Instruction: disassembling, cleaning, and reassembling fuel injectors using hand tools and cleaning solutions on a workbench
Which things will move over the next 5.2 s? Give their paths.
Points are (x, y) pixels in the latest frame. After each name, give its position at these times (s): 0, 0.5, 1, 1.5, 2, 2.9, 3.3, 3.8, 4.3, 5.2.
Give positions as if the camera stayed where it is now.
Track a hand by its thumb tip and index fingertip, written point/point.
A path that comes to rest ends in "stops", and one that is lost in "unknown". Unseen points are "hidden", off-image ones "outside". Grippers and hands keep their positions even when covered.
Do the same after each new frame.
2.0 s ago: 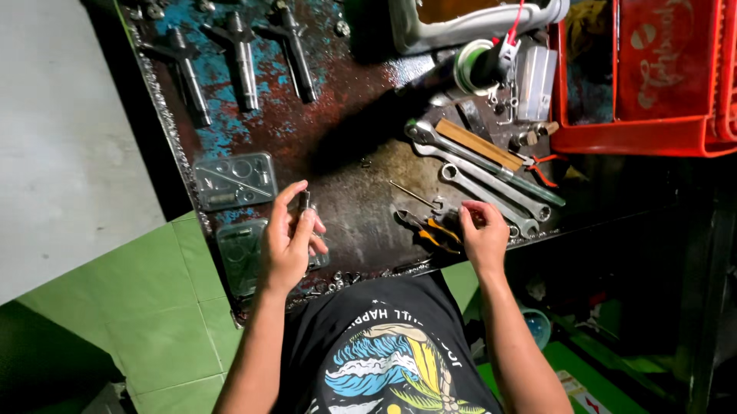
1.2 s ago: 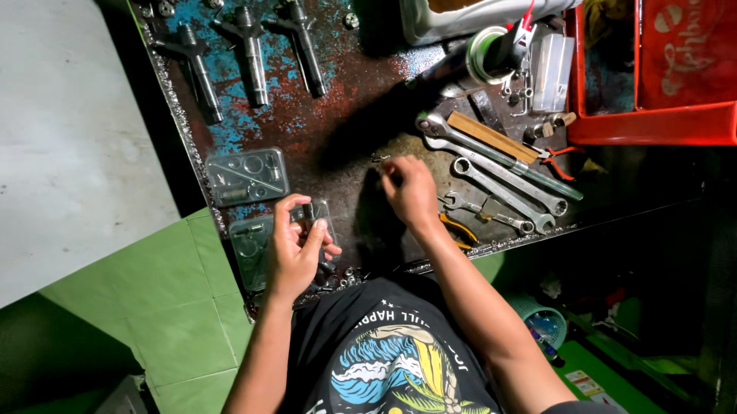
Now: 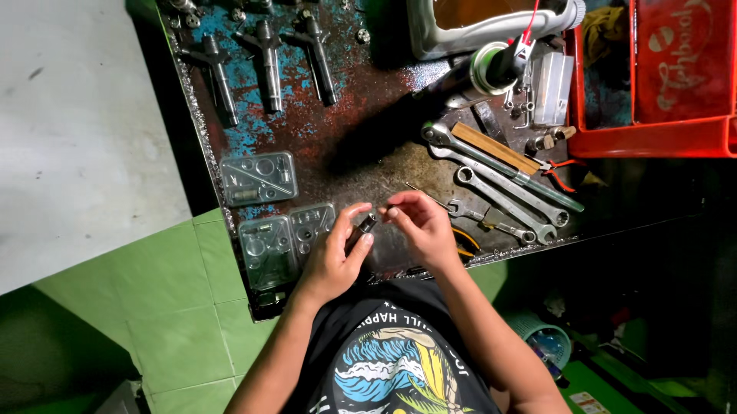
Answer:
dark fuel injector body: (356, 235) (368, 238) (375, 243) (383, 248) (387, 249) (346, 243) (341, 236) (349, 237) (325, 203) (310, 202)
left hand: (367, 236)/(369, 206) (378, 241)/(380, 202) (384, 247)/(388, 208) (394, 255)/(403, 208) (400, 254)/(409, 210) (354, 244)/(354, 208) (351, 235)/(359, 213) (359, 238)/(369, 217) (334, 197)/(341, 178) (314, 196)/(321, 175)
right hand: (387, 212)/(388, 200) (393, 223)/(393, 213) (397, 224)/(395, 217) (409, 239)/(412, 231) (414, 242)/(417, 233) (382, 173)/(383, 165) (365, 196)/(364, 191) (373, 228)/(372, 221) (364, 94)/(375, 98) (323, 71)/(328, 81)

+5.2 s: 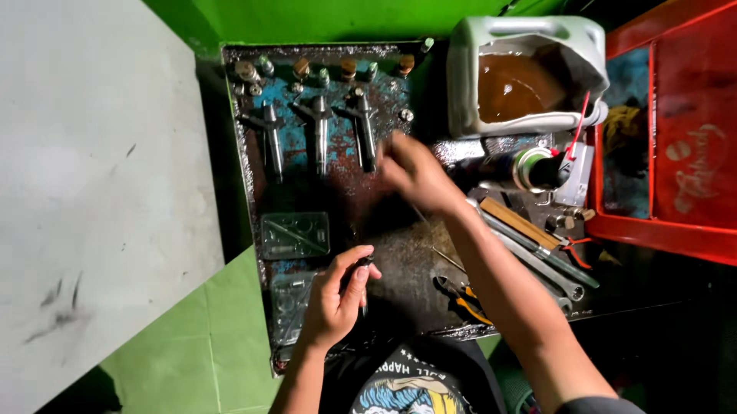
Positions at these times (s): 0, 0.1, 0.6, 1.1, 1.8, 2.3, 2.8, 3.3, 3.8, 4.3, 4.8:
dark fuel injector body: (358, 278) (359, 283) (393, 319) (384, 311) (354, 248) (348, 242) (350, 250) (356, 263) (355, 263) (370, 270) (375, 277)
left hand: (362, 274)/(370, 252) (366, 281)/(374, 258) (405, 320)/(414, 300) (395, 310)/(407, 290) (359, 247)/(359, 228) (357, 242)/(358, 223) (359, 250)/(360, 230) (367, 262)/(370, 242) (365, 264)/(367, 243) (382, 274)/(379, 249) (390, 281)/(388, 264)
right hand: (380, 159)/(383, 166) (386, 231)/(388, 235) (426, 307)/(426, 304) (408, 298)/(411, 296) (390, 187)/(399, 200) (413, 129)/(416, 105) (414, 114)/(414, 116) (416, 119)/(412, 113) (417, 114)/(414, 119) (403, 252)/(397, 252) (411, 264)/(408, 261)

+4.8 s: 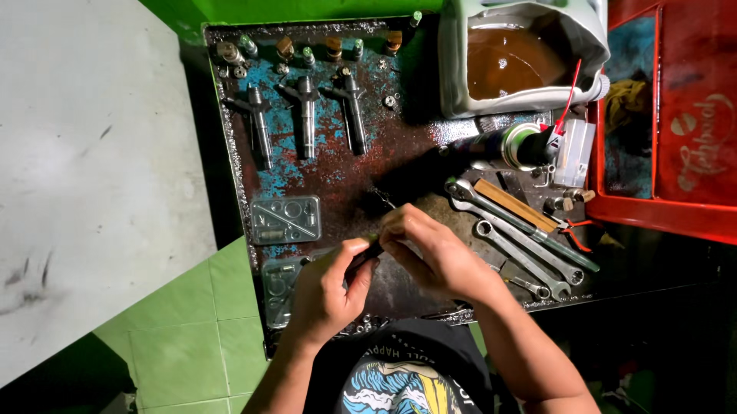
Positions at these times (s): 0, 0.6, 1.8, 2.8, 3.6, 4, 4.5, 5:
dark fuel injector body: (357, 260) (344, 262) (253, 333) (297, 294) (334, 285) (349, 301) (375, 324) (387, 336)
silver injector nozzle: (416, 18) (416, 18) hidden (413, 18) (393, 212) (411, 254) (417, 309) (424, 326)
left hand: (373, 264)/(371, 247) (358, 262)/(358, 239) (262, 330)/(255, 308) (304, 296)/(302, 274) (339, 286)/(345, 267) (361, 303)/(364, 279) (394, 334)/(401, 307) (406, 346)/(413, 322)
right hand: (389, 246)/(387, 243) (409, 225)/(423, 222) (348, 277)/(346, 261) (425, 40)/outside (387, 218)/(389, 205) (406, 266)/(420, 245) (422, 315)/(420, 300) (432, 327)/(425, 310)

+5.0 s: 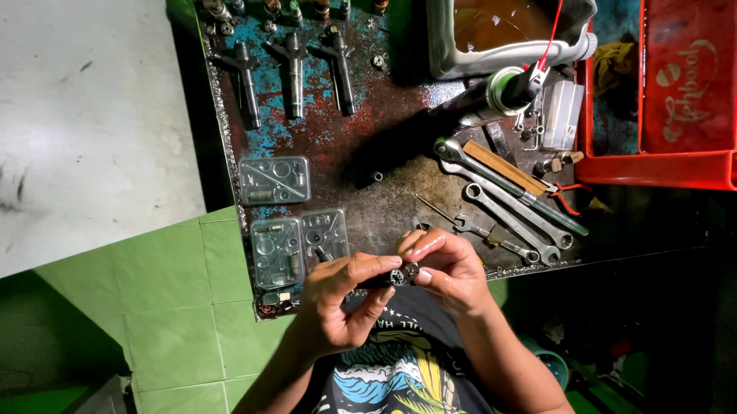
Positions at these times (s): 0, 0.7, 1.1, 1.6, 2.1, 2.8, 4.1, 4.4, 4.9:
dark fuel injector body: (371, 279) (377, 283) (386, 291) (389, 298) (386, 300) (390, 285) stops
silver injector nozzle: (410, 270) (418, 272) (435, 283) (428, 300) (437, 292) (429, 281) (442, 271) stops
left hand: (391, 289)/(398, 265) (395, 294)/(402, 262) (404, 304)/(409, 280) (405, 312)/(409, 287) (403, 316)/(409, 290) (409, 297)/(413, 274) (405, 288)/(413, 267) stops
right hand: (419, 275)/(412, 259) (429, 274)/(423, 262) (448, 283)/(432, 275) (445, 302)/(417, 300) (451, 291)/(431, 289) (444, 280)/(428, 274) (443, 275)/(431, 266) (442, 274)/(430, 267) (434, 271)/(425, 262)

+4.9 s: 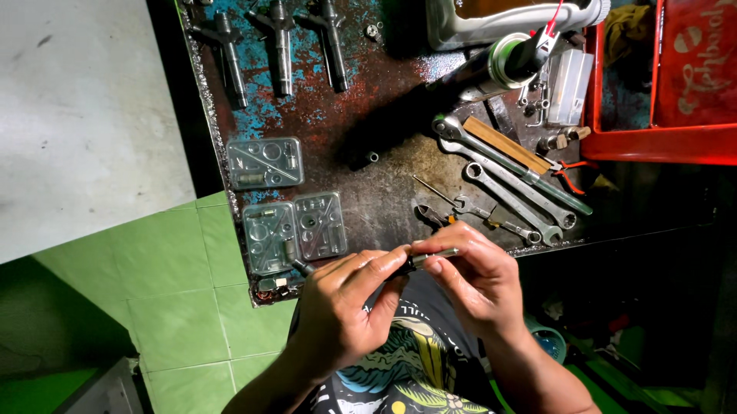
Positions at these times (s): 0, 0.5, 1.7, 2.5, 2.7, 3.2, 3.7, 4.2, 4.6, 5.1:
dark fuel injector body: (378, 276) (378, 276) (341, 235) (365, 258) (373, 261) (382, 250) (382, 219) (380, 220) (385, 225) (391, 224)
silver injector nozzle: (434, 256) (429, 255) (367, 216) hidden hidden hidden hidden hidden hidden hidden
dark nozzle retaining nut: (372, 159) (372, 159) (382, 202) (392, 262) (403, 261) (415, 250) (414, 218) (408, 220) (414, 223) (419, 221)
left hand: (400, 277)/(404, 253) (395, 278)/(404, 256) (357, 234)/(360, 213) (396, 264)/(392, 249) (404, 269)/(400, 253) (407, 257)/(410, 238) (401, 226)/(407, 206) (395, 231)/(403, 203) (398, 236)/(414, 182) (405, 231)/(419, 164)
right hand: (428, 261)/(419, 252) (423, 259)/(414, 251) (394, 196)/(389, 184) (394, 254)/(405, 238) (406, 246)/(418, 246) (419, 227)/(432, 238) (416, 199)/(428, 217) (411, 208)/(425, 217) (420, 202)/(436, 221) (426, 202)/(435, 219)

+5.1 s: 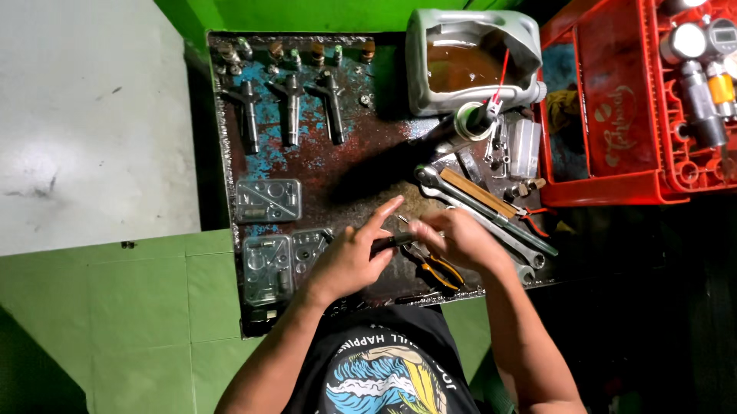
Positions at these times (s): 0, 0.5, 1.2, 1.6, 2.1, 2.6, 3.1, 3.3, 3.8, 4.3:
dark fuel injector body: (380, 245) (382, 245) (389, 248) (385, 261) (384, 266) (374, 230) (367, 261) (366, 236) (352, 231) (359, 234)
dark nozzle retaining nut: (404, 239) (406, 238) (413, 243) (406, 258) (408, 264) (400, 245) hidden hidden hidden hidden
left hand: (392, 252)/(403, 194) (394, 252)/(404, 195) (400, 257)/(413, 204) (393, 269)/(407, 216) (397, 276)/(413, 223) (346, 213)/(315, 212) (396, 265)/(382, 260) (378, 213)/(374, 220) (352, 206)/(352, 218) (307, 264)/(305, 254)
right hand: (410, 228)/(418, 245) (417, 236)/(422, 247) (420, 230)/(431, 253) (404, 259)/(409, 258) (408, 266)/(413, 259) (411, 245)/(411, 272) (350, 309)/(354, 295) (351, 284)/(376, 228) (355, 249)/(366, 240) (362, 254)/(375, 242)

